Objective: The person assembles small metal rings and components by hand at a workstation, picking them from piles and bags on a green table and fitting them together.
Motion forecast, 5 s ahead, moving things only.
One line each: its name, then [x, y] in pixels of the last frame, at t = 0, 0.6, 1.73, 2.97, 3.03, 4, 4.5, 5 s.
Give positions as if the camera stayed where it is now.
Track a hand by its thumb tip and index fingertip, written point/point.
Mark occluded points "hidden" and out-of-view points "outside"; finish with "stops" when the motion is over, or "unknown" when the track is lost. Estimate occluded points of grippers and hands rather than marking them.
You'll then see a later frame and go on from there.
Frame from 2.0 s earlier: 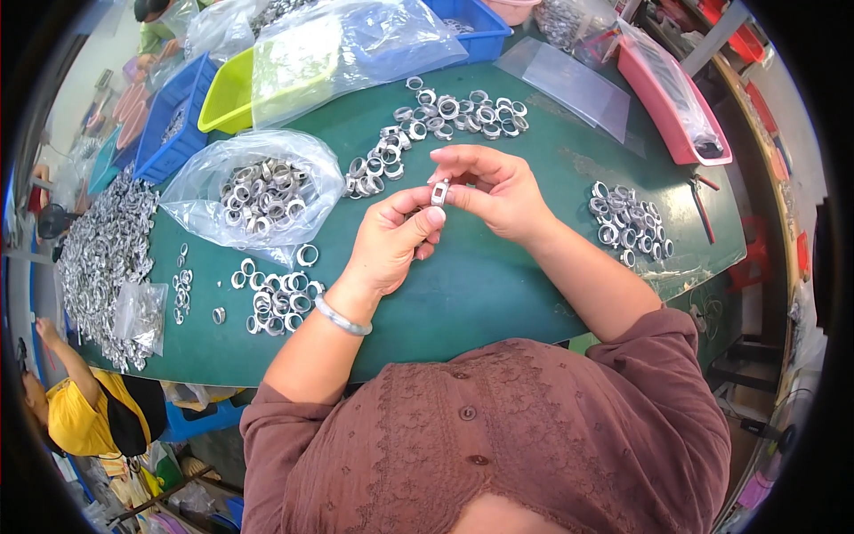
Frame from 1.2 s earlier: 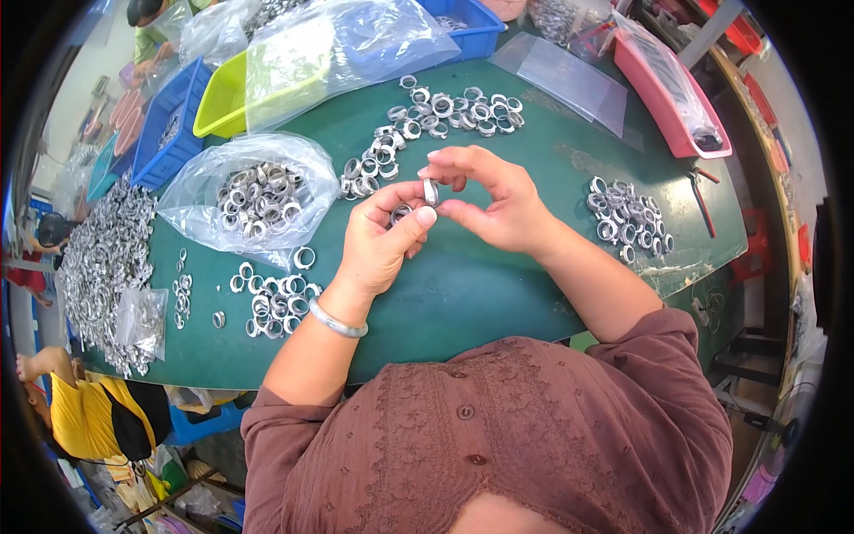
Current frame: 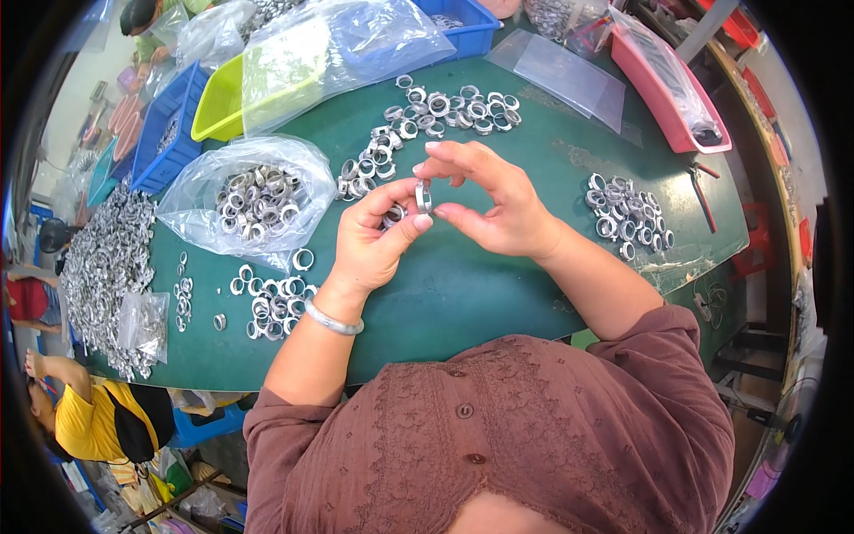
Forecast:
silver metal ring: hidden hidden [415, 195] hidden hidden [580, 215] stops
silver metal ring: hidden hidden hidden hidden [462, 120] [420, 201] stops
left hand: [427, 223]/[423, 187] [312, 174]/[296, 148] [420, 211]/[417, 172] [423, 226]/[423, 209] [420, 225]/[420, 208] [423, 216]/[418, 192] [419, 214]/[416, 205] [423, 221]/[412, 191]
right hand: [447, 207]/[433, 144] [465, 145]/[460, 114] [435, 208]/[429, 204] [483, 139]/[481, 131] [473, 128]/[471, 125] [433, 207]/[421, 207] [433, 207]/[421, 213] [432, 216]/[421, 208]

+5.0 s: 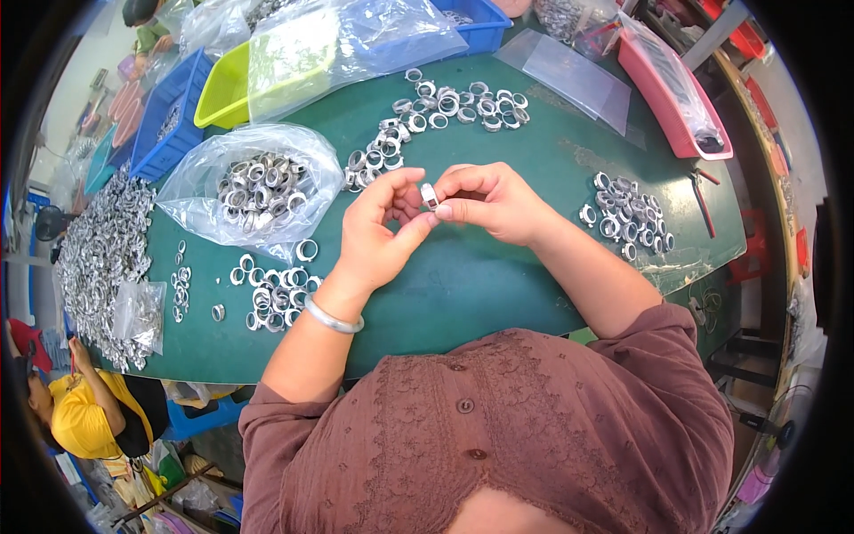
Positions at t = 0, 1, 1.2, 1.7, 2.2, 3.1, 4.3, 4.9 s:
silver metal ring: [430, 196] [424, 199] [426, 201] [409, 207] hidden hidden [399, 216] [400, 223]
silver metal ring: hidden hidden hidden hidden [437, 121] [414, 184] stops
left hand: [431, 214]/[421, 184] [416, 211]/[425, 178] [417, 212]/[425, 180] [409, 200]/[424, 184] [412, 192]/[415, 174] [418, 196]/[417, 174] [384, 176]/[427, 183] [386, 175]/[418, 193]
right hand: [441, 210]/[430, 201] [449, 201]/[440, 162] [448, 202]/[439, 163] [461, 108]/[463, 102] [444, 119]/[445, 122] [433, 197]/[425, 191] [460, 150]/[457, 150] [491, 145]/[482, 132]

